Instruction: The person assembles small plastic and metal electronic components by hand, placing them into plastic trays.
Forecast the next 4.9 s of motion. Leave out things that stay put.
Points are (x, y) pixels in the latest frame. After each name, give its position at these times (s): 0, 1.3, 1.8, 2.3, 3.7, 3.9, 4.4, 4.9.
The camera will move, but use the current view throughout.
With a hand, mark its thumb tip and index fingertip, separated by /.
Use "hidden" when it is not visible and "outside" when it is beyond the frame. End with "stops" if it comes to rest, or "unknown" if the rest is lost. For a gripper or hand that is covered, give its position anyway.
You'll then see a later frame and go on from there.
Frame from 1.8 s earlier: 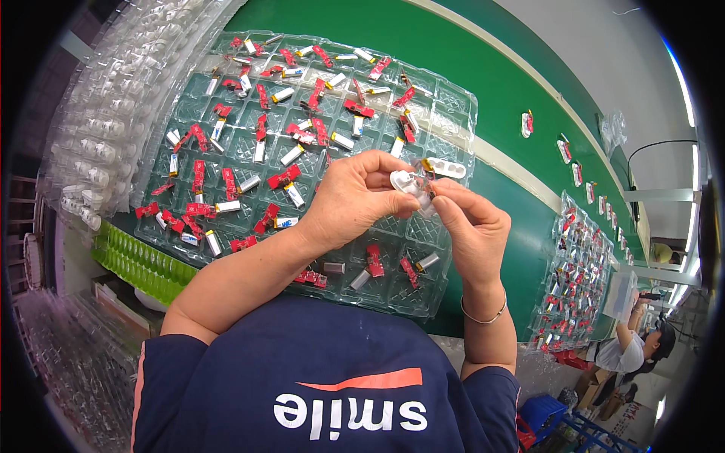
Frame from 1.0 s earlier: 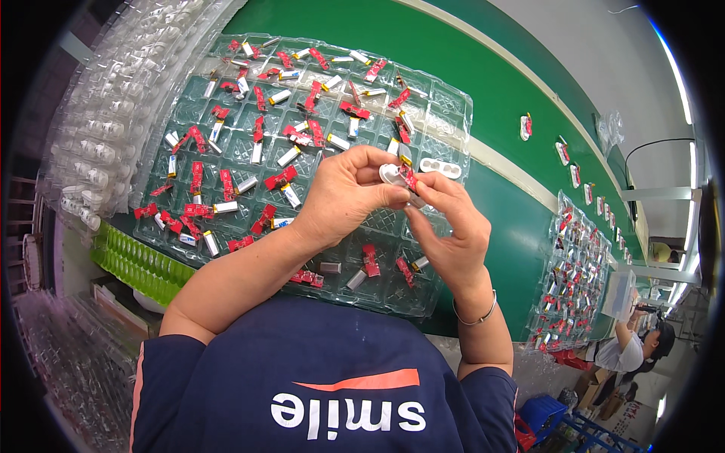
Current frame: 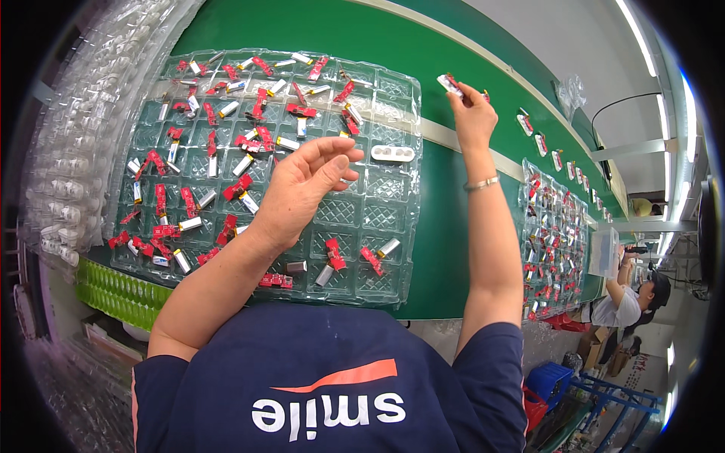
white plastic housing: (450, 86) (481, 106) stops
red circuit board with battery: (454, 84) (484, 104) stops
white plastic housing: (392, 153) (354, 157) (360, 172) (363, 195) (364, 193) (366, 194) (369, 195) (363, 189)
red circuit board with battery: (374, 259) (374, 259) (387, 237) (383, 178) (389, 176) (379, 183) (378, 184) (371, 182)
left hand: (343, 159)/(353, 144) (346, 160)/(358, 142) (351, 169)/(366, 152) (357, 187)/(376, 173) (362, 193)/(369, 165) stops
right hand: (450, 95)/(461, 86) (402, 234)/(404, 221) (404, 245)/(401, 240) (392, 184)/(395, 173) (397, 193)/(395, 185) (387, 201)/(385, 188) (388, 201)/(387, 191) (375, 204)/(381, 188)

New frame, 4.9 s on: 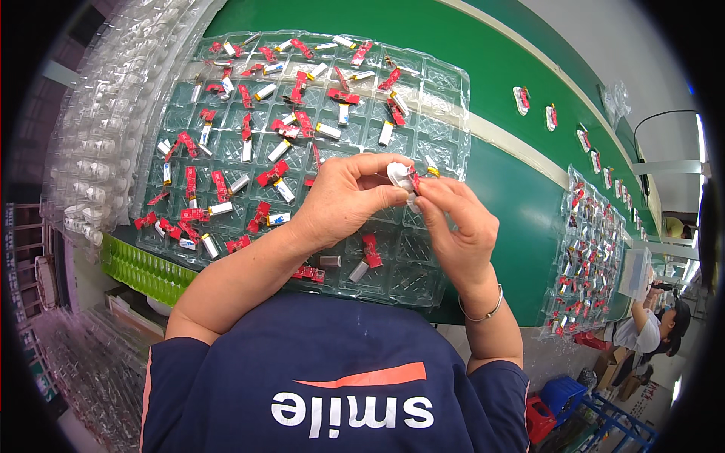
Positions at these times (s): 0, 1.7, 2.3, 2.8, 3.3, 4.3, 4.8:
white plastic housing: (404, 183) (509, 94) stops
red circuit board with battery: (416, 181) (514, 91) stops
white plastic housing: hidden hidden hidden hidden hidden (118, 82) (211, 58)
red circuit board with battery: (370, 254) (370, 254) (372, 256) (347, 215) (349, 205) (391, 140) (396, 132)
left hand: (405, 195)/(412, 165) (395, 208)/(407, 195) (296, 255)/(304, 242) (341, 225)/(349, 191) (350, 209)/(355, 179) (112, 89)/(109, 87) (204, 61)/(215, 61)
right hand: (417, 203)/(425, 187) (446, 230)/(448, 219) (381, 265)/(380, 248) (374, 213)/(363, 199) (358, 233)/(357, 198) (410, 156)/(399, 152) (422, 147)/(418, 149)

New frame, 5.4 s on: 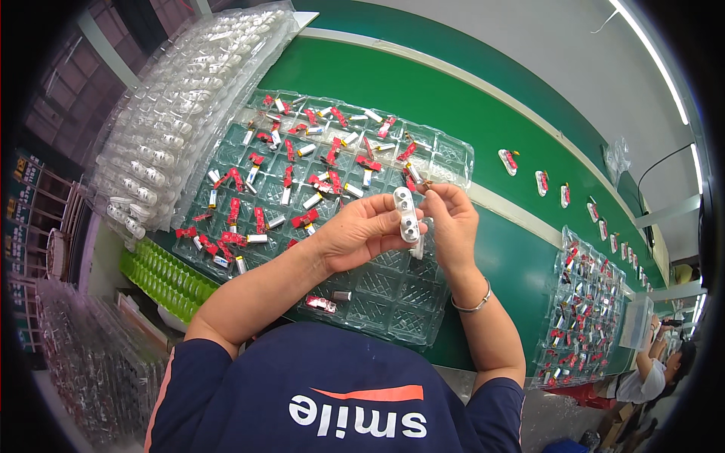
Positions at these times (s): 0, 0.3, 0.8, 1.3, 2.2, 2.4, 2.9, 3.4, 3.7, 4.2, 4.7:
white plastic housing: (406, 214) (399, 206) (396, 203) (391, 200) (487, 157) (488, 156) (497, 164) stops
red circuit board with battery: (425, 188) (409, 191) (402, 193) (400, 194) (491, 156) (493, 155) (501, 161) stops
white plastic housing: (418, 242) (405, 236) (405, 236) (405, 236) (405, 236) (405, 236) (405, 236) (405, 236) (395, 234) (391, 208) (371, 172)
left hand: (400, 209)/(413, 206) (393, 207)/(401, 202) (394, 207)/(397, 200) (395, 209)/(395, 204) unknown
right hand: (429, 194)/(429, 189) (424, 207)/(420, 192) (417, 213)/(410, 196) (407, 222)/(408, 201) (485, 166)/(492, 153) (490, 166)/(497, 151) (514, 203)/(518, 181) (460, 244)/(461, 226) (409, 239)/(411, 223) (422, 207)/(404, 204) (437, 172)/(435, 173)

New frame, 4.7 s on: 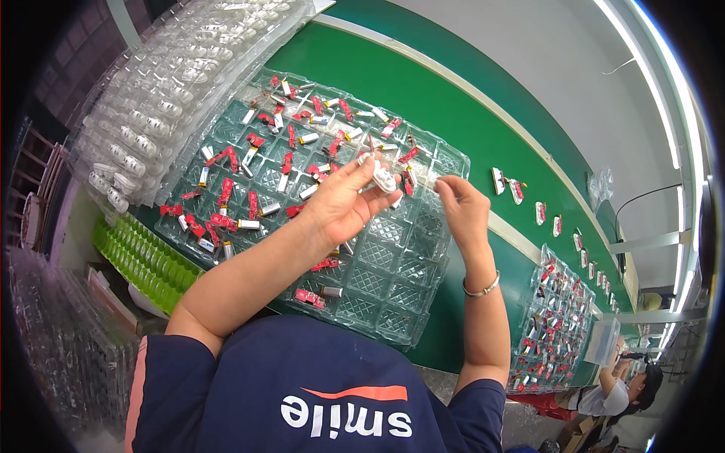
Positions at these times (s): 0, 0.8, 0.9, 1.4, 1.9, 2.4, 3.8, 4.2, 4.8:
white plastic housing: (379, 174) (391, 206) (392, 206) (393, 209) (395, 216) (393, 228) (395, 239) (401, 232) (404, 234)
red circuit board with battery: (408, 155) (421, 168) (423, 168) (419, 202) (430, 201) (415, 227) (415, 221) (427, 220) (416, 222)
left hand: (369, 158)/(381, 157) (389, 192)/(400, 187) (389, 192)/(400, 187) (390, 195)/(402, 190) (387, 196)/(408, 192) (393, 212)/(412, 214) (391, 206)/(409, 226) (401, 219)/(411, 222) (397, 211)/(406, 217)
right hand: (438, 181)/(434, 182) (433, 177)/(438, 175) (435, 177)/(439, 175) (438, 201)/(431, 189) (423, 224)/(423, 220) (418, 246)/(416, 236) (424, 238)/(420, 224) (433, 236)/(429, 222) (426, 240)/(422, 228)

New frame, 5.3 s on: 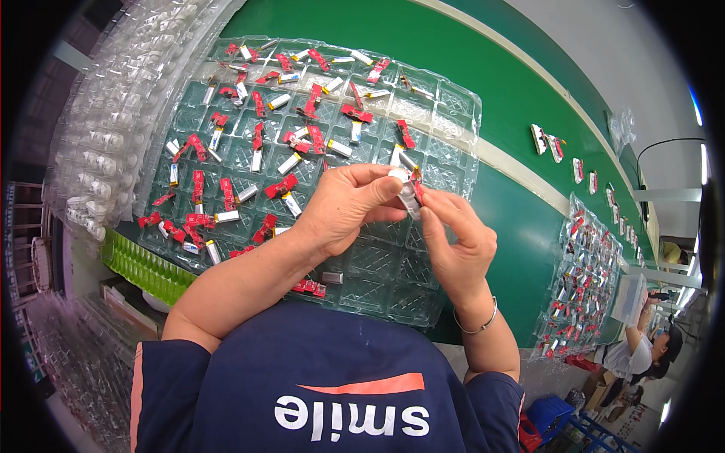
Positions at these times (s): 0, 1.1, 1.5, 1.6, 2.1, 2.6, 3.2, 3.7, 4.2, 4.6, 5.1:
white plastic housing: (538, 139) (538, 139) (542, 140) (538, 134) (530, 128) (534, 133) (544, 144) stops
white plastic housing: (407, 193) (506, 104) stops
red circuit board with battery: (417, 188) (511, 101) stops
red circuit board with battery: (404, 136) (404, 136) (404, 136) (404, 136) (404, 136) (404, 136) (404, 136) (421, 133) (409, 161) (409, 166) (422, 139)
left hand: (396, 178)/(406, 179) (393, 183)/(402, 177) (391, 187)/(400, 179) (389, 185)/(398, 178) (386, 187)/(396, 182) (386, 166)/(397, 162) (355, 142)/(365, 132) (372, 150)/(378, 136) (392, 165)/(396, 157) (397, 162)/(401, 158) (164, 116)/(166, 100)
right hand: (428, 210)/(427, 195) (504, 110)/(511, 98) (536, 149)/(545, 144) (538, 142)/(546, 137) (538, 140)/(541, 137) (538, 140)/(542, 135) (465, 131)/(468, 124) (422, 143)/(417, 135) (421, 170)/(415, 148) (422, 177)/(421, 160) (435, 152)/(423, 145)

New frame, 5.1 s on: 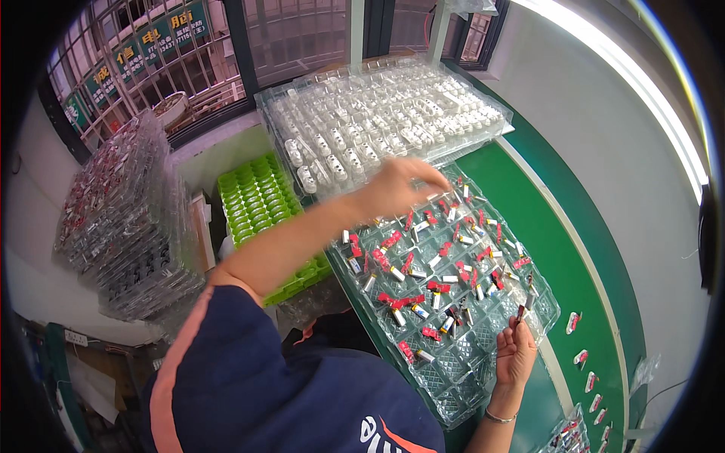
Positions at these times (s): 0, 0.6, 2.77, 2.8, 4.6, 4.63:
white plastic housing: hidden (308, 147) (503, 325) stops
left hand: (437, 195)/(444, 187) (301, 149)/(308, 143) (502, 304)/(508, 320) (503, 303)/(510, 317) (500, 326)/(509, 312) (500, 326)/(509, 313)

